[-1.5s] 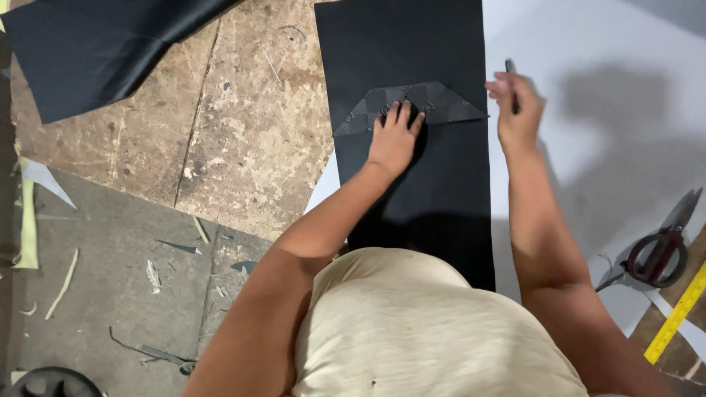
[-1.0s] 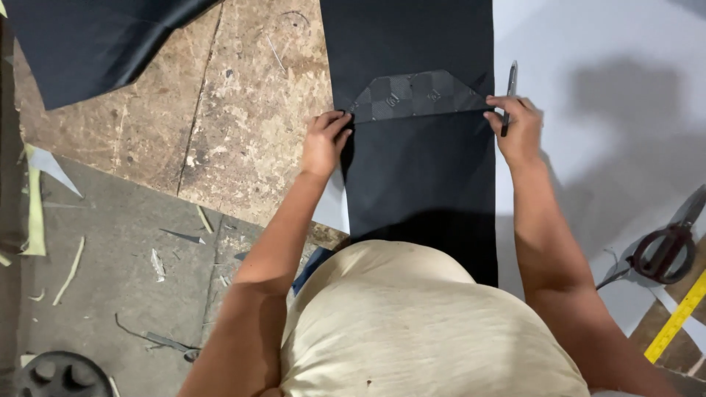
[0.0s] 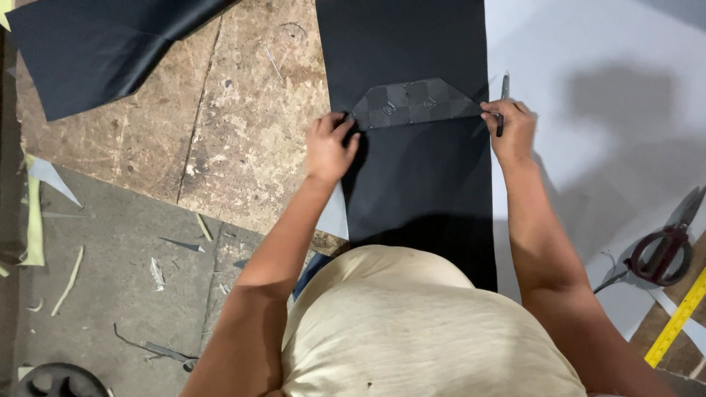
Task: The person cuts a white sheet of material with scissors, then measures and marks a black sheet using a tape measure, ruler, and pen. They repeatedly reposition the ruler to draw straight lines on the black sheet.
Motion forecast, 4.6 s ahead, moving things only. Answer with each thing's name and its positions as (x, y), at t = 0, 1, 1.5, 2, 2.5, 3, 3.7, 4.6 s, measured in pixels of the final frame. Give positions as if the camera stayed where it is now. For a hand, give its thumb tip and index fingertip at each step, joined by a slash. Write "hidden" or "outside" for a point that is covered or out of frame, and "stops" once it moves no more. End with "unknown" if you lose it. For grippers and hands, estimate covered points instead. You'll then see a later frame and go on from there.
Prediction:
dark checkered trapezoid template: (408, 104) (411, 104) (411, 104) (411, 104) (411, 104) (411, 104) (409, 104) (409, 158)
black pen: (503, 105) (485, 74) (528, 103) (503, 95) (358, 96) (346, 82) (465, 89) (471, 161)
left hand: (358, 134)/(355, 122) (431, 141)/(436, 114) (430, 141)/(436, 115) (429, 141)/(436, 114) (429, 144)/(433, 124) (432, 144)/(436, 114) (379, 127)/(369, 89) (376, 187)/(376, 171)
right hand: (481, 112)/(482, 106) (484, 49)/(463, 72) (531, 82)/(509, 94) (493, 79)/(484, 91) (353, 90)/(356, 102) (336, 80)/(339, 91) (443, 101)/(456, 77) (442, 174)/(461, 158)

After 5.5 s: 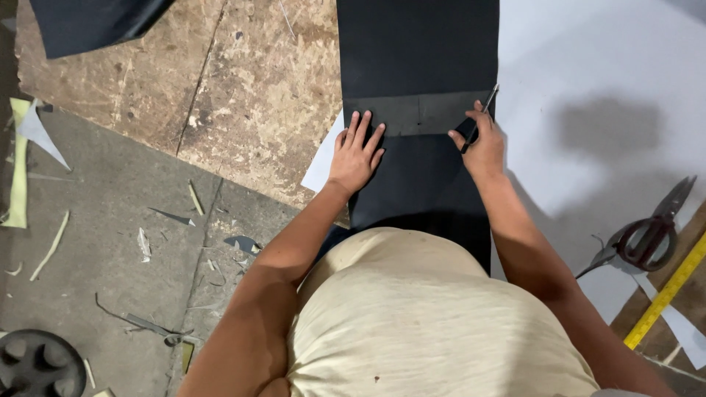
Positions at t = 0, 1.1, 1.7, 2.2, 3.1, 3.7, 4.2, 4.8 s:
black pen: (480, 118) (474, 114) (475, 114) (487, 124) (368, 110) (418, 147) (413, 140) (521, 106)
left hand: (385, 148)/(386, 124) (382, 145)/(381, 120) (379, 135)/(381, 121) (391, 93)/(401, 101) (408, 100)/(397, 94) (391, 107)/(396, 106) (395, 91)/(426, 102) (392, 91)/(423, 107)
right hand: (450, 131)/(468, 114) (442, 129)/(461, 112) (443, 129)/(463, 110) (481, 117)/(479, 105) (360, 110)/(354, 107) (411, 146)/(403, 142) (411, 135)/(400, 136) (526, 103)/(509, 99)

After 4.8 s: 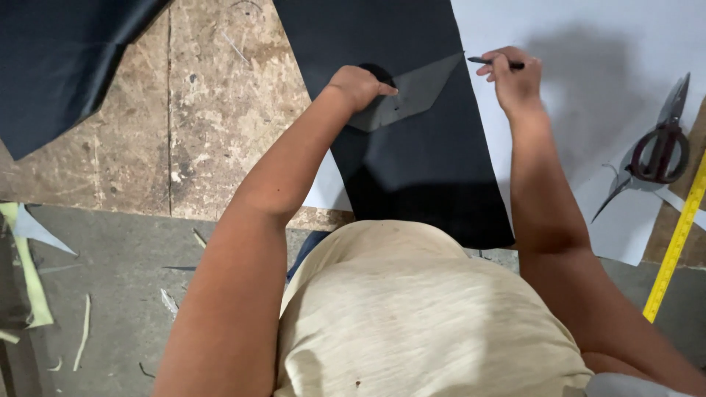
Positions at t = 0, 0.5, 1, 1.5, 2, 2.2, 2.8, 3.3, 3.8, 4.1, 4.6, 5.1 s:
dark checkered trapezoid template: (398, 96) (398, 96) (408, 118) (424, 146) (429, 137) (417, 122) (396, 97) (394, 97) (394, 95) stops
black pen: (495, 63) (448, 124) (495, 90) (471, 92) (467, 72) (486, 91) (470, 87) (467, 85) (466, 83) (466, 82) (464, 81) (463, 75)
left hand: (362, 87)/(397, 92) (361, 100)/(390, 84) (374, 156)/(370, 139) (383, 183)/(370, 173) (416, 204)/(404, 179) (393, 186)/(377, 162) (340, 135)/(340, 124) stops
right hand: (500, 59)/(481, 60) (444, 115)/(435, 116) (471, 127)/(483, 99) (462, 128)/(461, 100) (471, 105)/(458, 78) (469, 118)/(473, 96) (457, 101)/(460, 89) (456, 98)/(458, 87) (457, 94)/(456, 89) (458, 91)/(455, 87) (457, 93)/(454, 91) (457, 87)/(454, 84)

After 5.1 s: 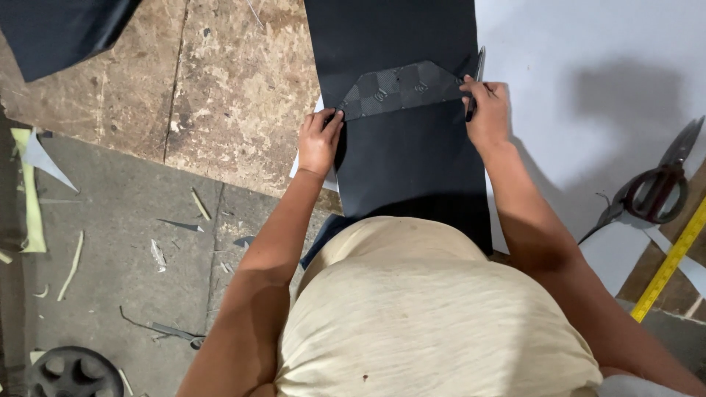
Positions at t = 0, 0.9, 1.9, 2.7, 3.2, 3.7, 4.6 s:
black pen: (475, 84) (474, 87) (473, 88) (472, 59) (468, 68) (416, 64) (457, 62)
left hand: (341, 122)/(343, 112) (341, 123)/(341, 111) (392, 128)/(401, 107) (409, 131)/(412, 97) (409, 128)/(412, 96) (410, 131)/(410, 100) (357, 120)/(350, 90)
right hand: (467, 95)/(464, 91) (464, 97)/(461, 94) (465, 97)/(461, 94) (472, 52)/(459, 56) (470, 66)/(459, 69) (402, 63)/(397, 81) (434, 96)/(444, 71)

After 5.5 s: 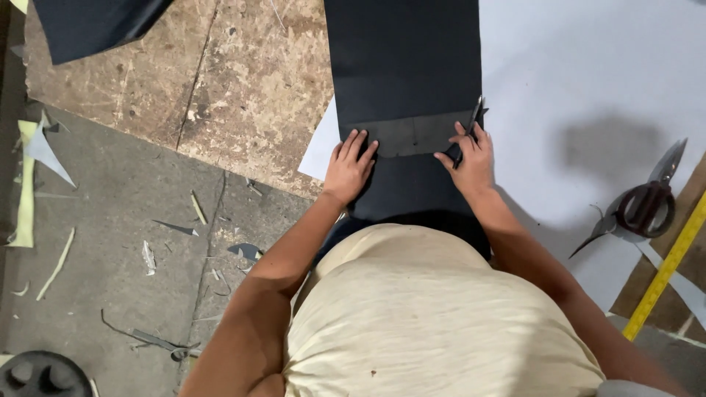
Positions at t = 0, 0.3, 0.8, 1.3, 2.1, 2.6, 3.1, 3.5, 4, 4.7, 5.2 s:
dark checkered trapezoid template: (411, 136) (409, 135) (410, 134) (411, 134) (412, 133) (414, 132) (414, 132) (414, 132) (414, 132) (414, 132) (437, 150)
black pen: (469, 131) (465, 130) (467, 131) (467, 132) (470, 128) (377, 156) (375, 153) (402, 162) (508, 139) (456, 171) (536, 128)
left hand: (374, 159)/(378, 141) (371, 159)/(375, 140) (372, 159)/(376, 140) (372, 159)/(378, 140) (373, 142)/(376, 141) (374, 138)/(393, 128) (377, 138)/(390, 129) (381, 128)/(404, 123) (386, 125)/(403, 131) (375, 137)/(401, 118) (369, 174)/(371, 161)
right hand: (435, 151)/(452, 140) (432, 152)/(449, 140) (434, 151)/(450, 142) (435, 150)/(451, 141) (437, 147)/(453, 138) (379, 159)/(368, 154) (373, 153)/(368, 153) (403, 161)/(392, 160) (511, 137)/(495, 135) (452, 162)/(444, 164) (493, 143)/(512, 124)

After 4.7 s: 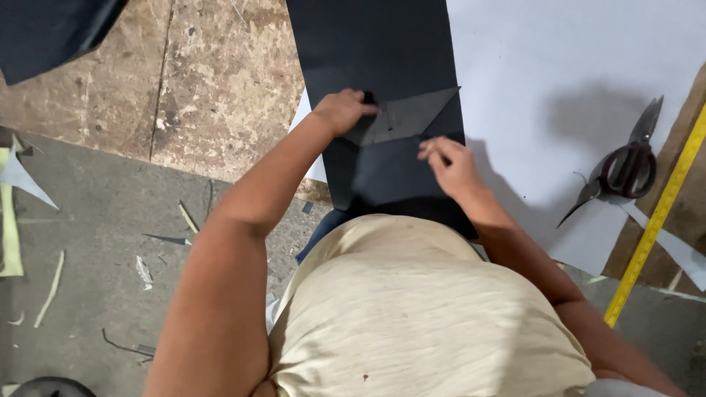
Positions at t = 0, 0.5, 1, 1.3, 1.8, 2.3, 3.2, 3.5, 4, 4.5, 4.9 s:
dark checkered trapezoid template: (392, 119) (416, 135) (383, 161) (386, 129) (386, 125) stops
black pen: (437, 153) (511, 101) (467, 151) (471, 121) (471, 118) stops
left hand: (353, 127)/(378, 106) (351, 166)/(351, 152) (337, 193)/(336, 173) (338, 160)/(337, 144) (337, 154)/(336, 144) (338, 154)/(338, 144) (336, 151)/(337, 141) (335, 150)/(335, 140) (334, 152)/(335, 143) (335, 152)/(335, 143) (394, 150)/(396, 130)
right hand: (432, 145)/(424, 148) (470, 121)/(487, 100) (442, 170)/(448, 162) (447, 136)/(452, 135) (448, 132)/(453, 131) (449, 130)/(455, 130) stops

